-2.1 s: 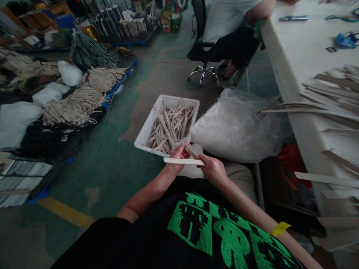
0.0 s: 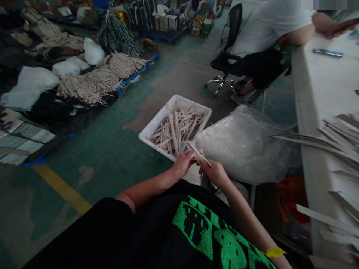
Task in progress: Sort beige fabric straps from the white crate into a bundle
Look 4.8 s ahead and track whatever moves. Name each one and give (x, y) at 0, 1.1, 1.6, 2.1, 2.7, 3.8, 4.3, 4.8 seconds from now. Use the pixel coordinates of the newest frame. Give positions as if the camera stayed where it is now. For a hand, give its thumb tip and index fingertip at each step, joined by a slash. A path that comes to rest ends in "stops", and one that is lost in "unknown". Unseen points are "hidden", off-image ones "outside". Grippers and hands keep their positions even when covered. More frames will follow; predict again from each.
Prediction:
beige fabric strap: (197, 158) (206, 178) (202, 183) (197, 189) (220, 162) (168, 111) (179, 119) (179, 119)
beige fabric strap: (201, 155) (215, 150) (246, 157) (218, 142) (276, 147) (252, 188) stops
left hand: (194, 149)/(195, 152) (203, 162)/(207, 168) (173, 145)/(179, 144) (209, 146)/(212, 150) (204, 170)/(201, 174) (172, 106)/(170, 101) unknown
right hand: (201, 162)/(199, 170) (203, 165)/(198, 159) (231, 173)/(220, 182) (205, 152)/(204, 163) (233, 152)/(229, 159) (240, 189)/(232, 191) (239, 190)/(233, 193) (240, 187)/(233, 189)

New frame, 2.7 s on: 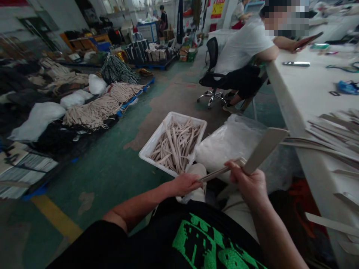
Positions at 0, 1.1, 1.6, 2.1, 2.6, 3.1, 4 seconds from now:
beige fabric strap: (216, 174) (163, 129) (175, 135) (175, 135) hidden hidden hidden
beige fabric strap: (261, 153) (260, 199) (260, 200) (259, 197) (205, 154) (201, 159) (197, 150)
translucent plastic sleeve: hidden hidden hidden (185, 156) (187, 166) (188, 176) (192, 172)
left hand: (203, 184)/(201, 189) (167, 124)/(164, 120) unknown
right hand: (224, 162)/(224, 170) (247, 201)/(240, 205) (247, 202)/(241, 207) (247, 199)/(241, 203) (196, 164)/(187, 164) (194, 173)/(196, 179) (198, 152)/(200, 155)

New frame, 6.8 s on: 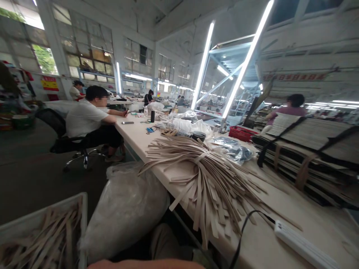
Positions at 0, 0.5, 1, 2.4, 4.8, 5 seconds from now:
beige fabric strap: hidden hidden outside outside (33, 265) hidden

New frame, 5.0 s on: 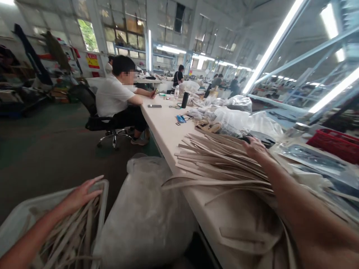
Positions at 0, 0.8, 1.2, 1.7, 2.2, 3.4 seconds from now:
phone with tan lanyard: (208, 129) (208, 129) (207, 127) (205, 126) (199, 113) (181, 183)
left hand: (104, 188)/(104, 179) (198, 126)/(199, 122) (206, 132)/(201, 125) (205, 129)/(199, 121) (197, 112)/(199, 116) (187, 192)/(176, 176)
right hand: (241, 139)/(246, 138) (222, 158)/(224, 154) (221, 158)/(224, 153) (221, 157)/(223, 153) (220, 157)/(223, 154) (220, 169)/(213, 167)

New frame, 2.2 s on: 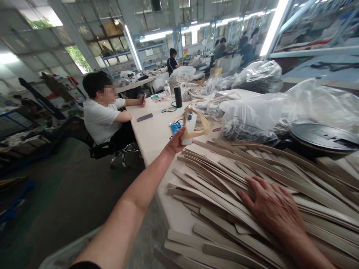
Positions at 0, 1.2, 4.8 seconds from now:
phone with tan lanyard: (190, 126) outside hidden
left hand: (187, 125)/(194, 127) outside unknown
right hand: (242, 190)/(246, 180) outside/(227, 256) unknown

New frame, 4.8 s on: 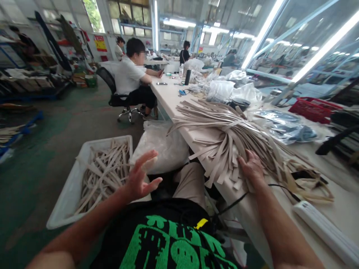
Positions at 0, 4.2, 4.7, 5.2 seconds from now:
bundle of beige straps: hidden (178, 78) (155, 108) (150, 124)
right hand: (237, 155)/(243, 149) (177, 83)/(179, 82) (150, 113)/(150, 109) (166, 144)/(165, 108)

